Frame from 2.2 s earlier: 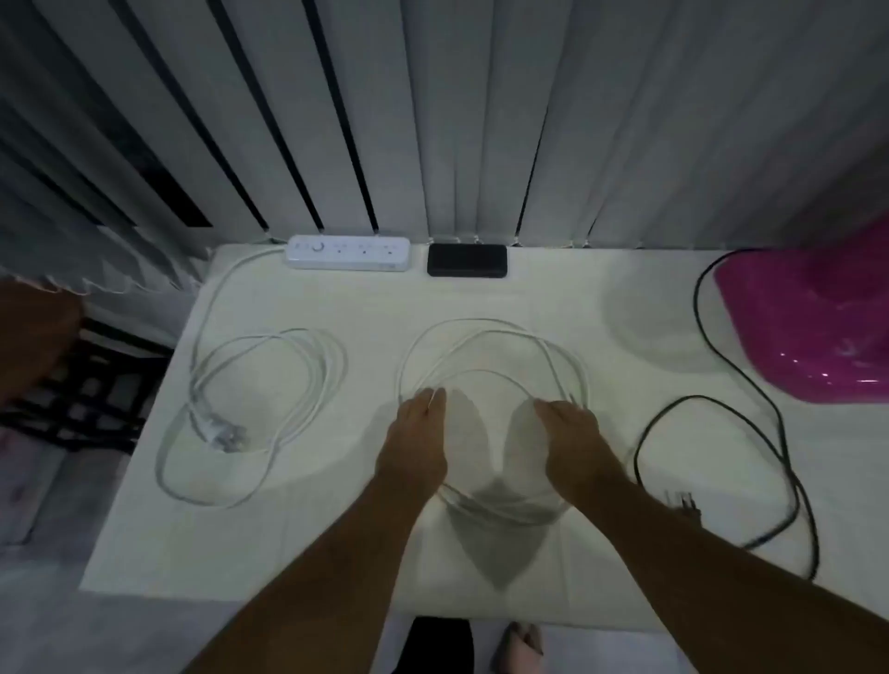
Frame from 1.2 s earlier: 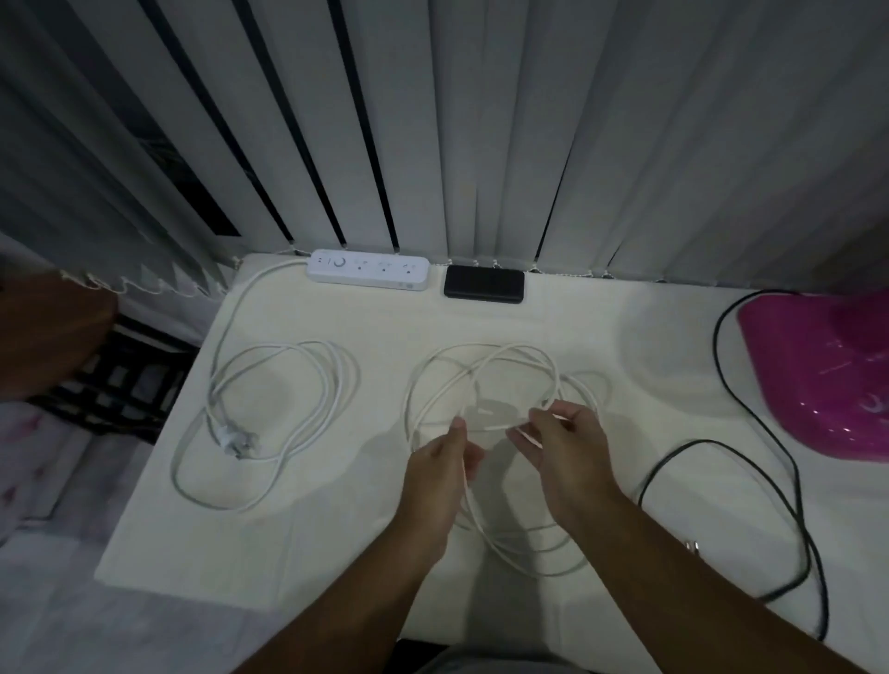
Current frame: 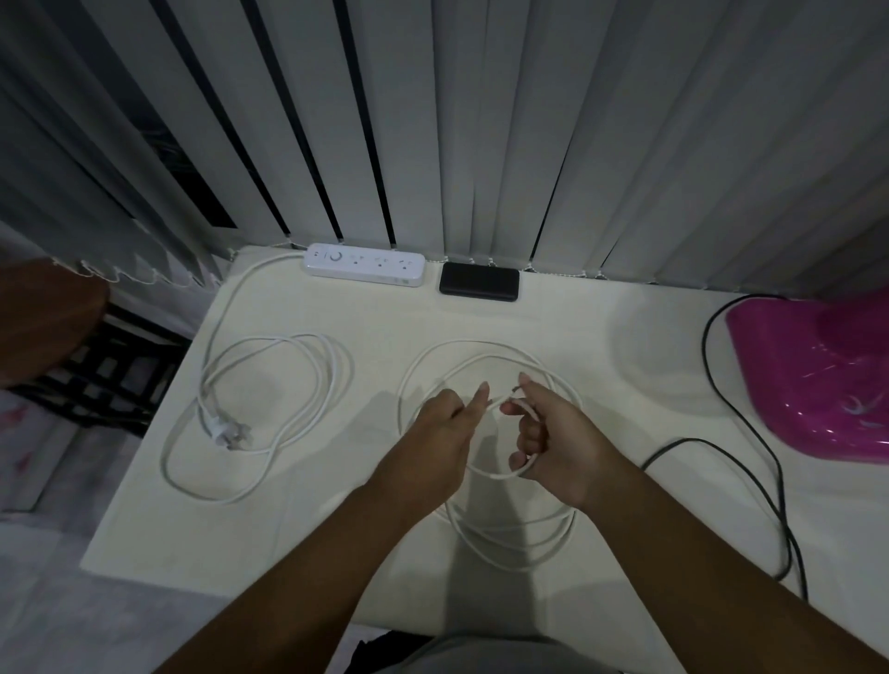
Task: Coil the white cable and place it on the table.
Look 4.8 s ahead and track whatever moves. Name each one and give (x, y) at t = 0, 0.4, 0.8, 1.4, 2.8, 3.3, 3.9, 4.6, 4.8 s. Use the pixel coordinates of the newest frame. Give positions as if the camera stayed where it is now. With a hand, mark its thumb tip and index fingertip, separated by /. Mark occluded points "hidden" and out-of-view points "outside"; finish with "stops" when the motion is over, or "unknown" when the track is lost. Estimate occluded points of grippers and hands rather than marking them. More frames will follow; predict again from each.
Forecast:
white cable: (496, 445) (493, 442) (489, 442) (487, 441) (484, 445) (488, 436) (475, 436) stops
left hand: (463, 426)/(482, 378) (464, 405)/(488, 418) (453, 401)/(471, 412) (439, 392)/(484, 430) (452, 424)/(462, 422) (468, 444)/(470, 456) (439, 423)/(441, 418) (448, 426)/(468, 430) (440, 417)/(456, 417)
right hand: (513, 378)/(503, 413) (501, 402)/(502, 399) (505, 394)/(492, 394) (516, 398)/(511, 388) (504, 413)/(484, 402) (534, 391)/(509, 372) (500, 434)/(495, 414) (514, 400)/(498, 388) (505, 410)/(497, 389)

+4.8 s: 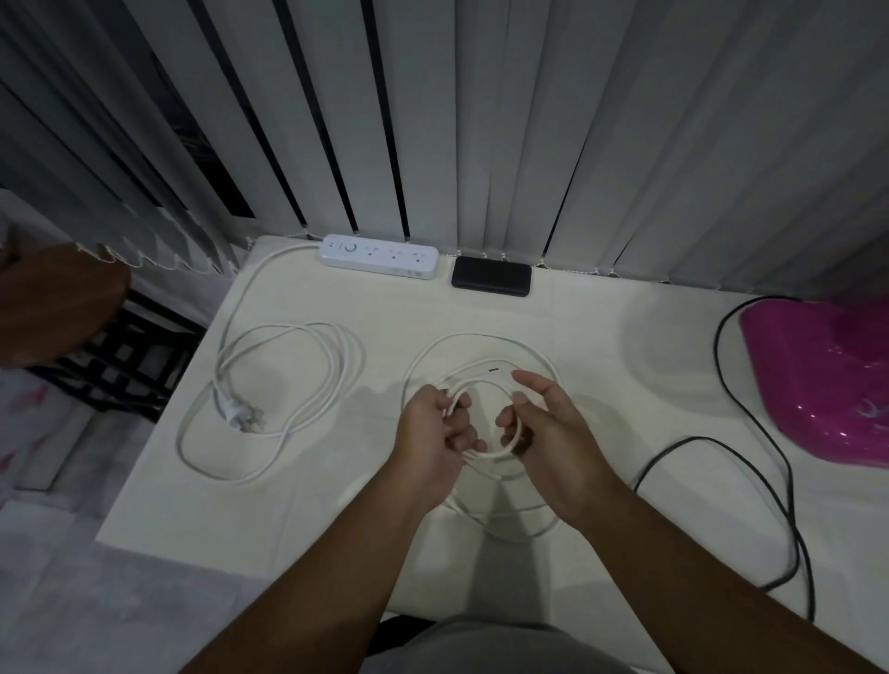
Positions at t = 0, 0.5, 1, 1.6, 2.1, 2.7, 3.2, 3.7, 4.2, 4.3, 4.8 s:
white cable: (486, 424) (486, 436) (487, 422) (485, 422) (482, 437) (484, 425) (479, 430) (474, 439) (499, 439) (506, 438) (505, 415)
left hand: (450, 404)/(466, 404) (446, 418)/(464, 394) (459, 418)/(473, 415) (450, 412)/(468, 396) (451, 415)/(459, 411) (464, 443)/(480, 472) (459, 428)/(466, 433) (446, 435)/(440, 435) (486, 415)/(475, 364) (496, 419)/(478, 336) (488, 382)/(491, 392)
right hand: (514, 399)/(507, 378) (503, 379)/(487, 403) (523, 383)/(517, 390) (511, 381)/(499, 369) (501, 411)/(498, 388) (512, 395)/(494, 376) (501, 433)/(496, 428) (482, 457)/(521, 419) (516, 422)/(509, 421) (524, 417)/(520, 417) (530, 396)/(532, 390)

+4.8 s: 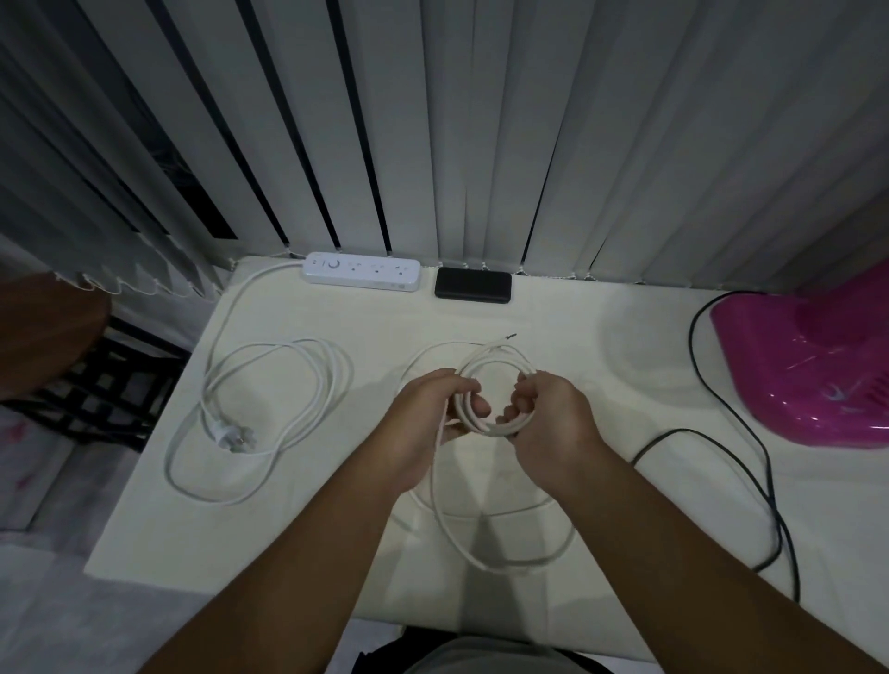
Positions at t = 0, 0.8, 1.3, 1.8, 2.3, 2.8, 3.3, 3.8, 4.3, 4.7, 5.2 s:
white cable: (492, 417) (474, 424) (469, 436) (473, 428) (479, 415) (481, 403) (475, 419) (472, 418) (476, 439) (472, 426) (477, 430)
left hand: (474, 386)/(477, 396) (449, 414)/(464, 416) (437, 413)/(454, 396) (437, 418)/(440, 412) (456, 415)/(455, 418) (467, 404)/(475, 412) (445, 414)/(462, 400) (451, 422)/(460, 413) (462, 425)/(467, 399) (453, 423)/(454, 421) (459, 414)/(461, 414)
right hand: (515, 397)/(516, 391) (490, 390)/(484, 408) (484, 413)/(473, 388) (492, 433)/(484, 399) (506, 392)/(491, 369) (497, 412)/(491, 409) (490, 408)/(480, 402) (483, 427)/(486, 419) (495, 424)/(487, 427) (494, 440)/(481, 430) (489, 435)/(524, 389)

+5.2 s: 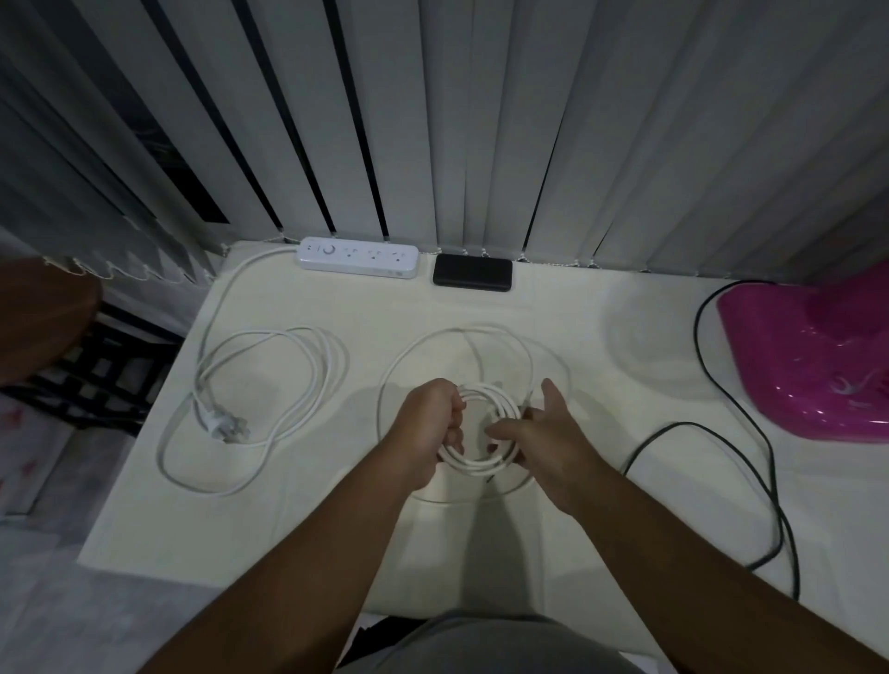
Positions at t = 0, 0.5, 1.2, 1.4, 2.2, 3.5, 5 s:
white cable: (475, 424) (471, 419) (473, 402) (460, 408) (461, 408) (478, 394) (469, 408)
left hand: (456, 407)/(458, 408) (451, 418)/(464, 413) (467, 409)/(465, 410) (437, 407)/(431, 405) (442, 415)/(442, 406) (448, 384)/(449, 390) (446, 410)/(459, 400)
right hand: (487, 429)/(524, 381) (484, 423)/(480, 412) (498, 383)/(492, 391) (472, 409)/(472, 413) (473, 424)/(475, 411) (487, 393)/(498, 355) (486, 406)/(486, 394)

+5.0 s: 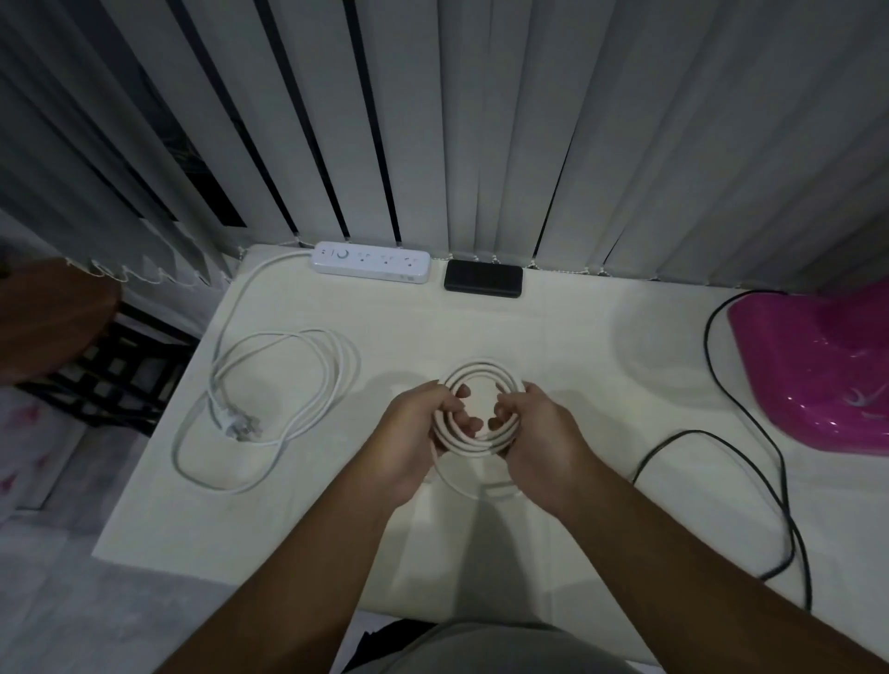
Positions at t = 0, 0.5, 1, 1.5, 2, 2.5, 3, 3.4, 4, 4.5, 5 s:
white cable: (479, 410) (484, 407) (484, 431) (482, 419) (484, 407) (478, 408) (483, 406) (477, 405) (469, 400) (460, 397) (475, 387)
left hand: (457, 411)/(469, 402) (467, 409)/(476, 400) (459, 420)/(471, 412) (463, 412)/(468, 405) (472, 407)/(475, 405) (460, 395)/(469, 384) (466, 392)/(473, 389) (460, 387)/(462, 397) (445, 388)/(448, 393) (444, 384)/(442, 387) (457, 363)/(457, 368)
right hand: (496, 409)/(496, 396) (501, 399)/(502, 390) (484, 417)/(483, 398) (492, 424)/(491, 417) (501, 398)/(511, 395) (487, 389)/(479, 384) (498, 404)/(508, 376) (489, 398)/(501, 357) (477, 393)/(491, 352) (503, 364)/(508, 374) (506, 364)/(513, 354)

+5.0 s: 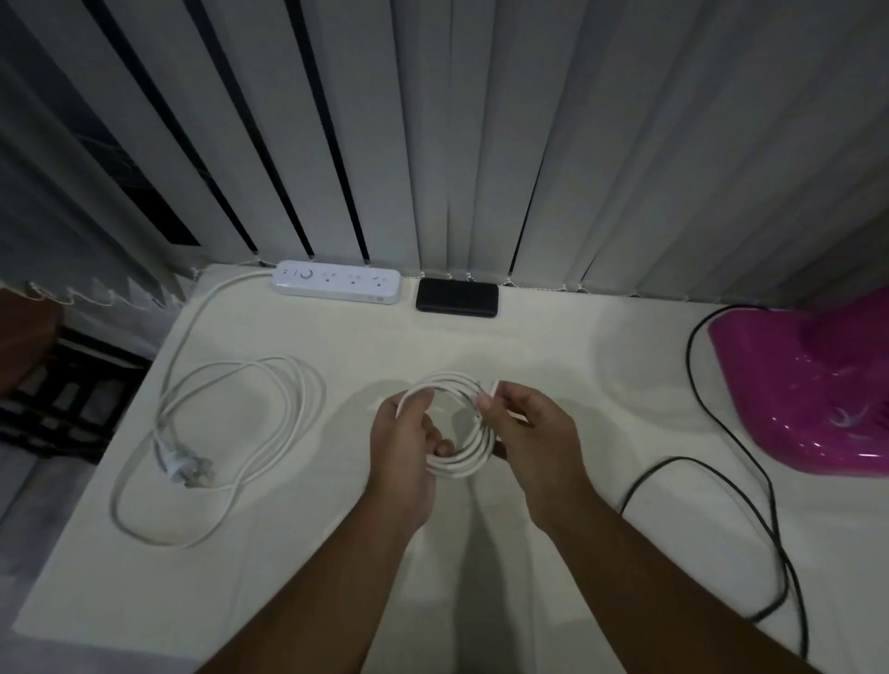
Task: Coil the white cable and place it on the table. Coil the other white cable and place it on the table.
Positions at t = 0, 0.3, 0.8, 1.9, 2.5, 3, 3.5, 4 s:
white cable: (447, 424) (477, 398) (535, 339) (537, 308) stops
left hand: (427, 398)/(426, 404) (446, 377)/(465, 381) (501, 317)/(504, 317) (526, 329)/(522, 285) (450, 365)/(431, 322) (276, 435)/(273, 381) (178, 440)/(174, 392) (154, 419)/(172, 372)
right hand: (480, 399)/(488, 386) (497, 395)/(502, 376) (553, 331)/(564, 319) (550, 325)/(562, 295) (491, 368)/(502, 329) (309, 427)/(339, 379) (224, 453)/(251, 408) (246, 457)/(260, 413)

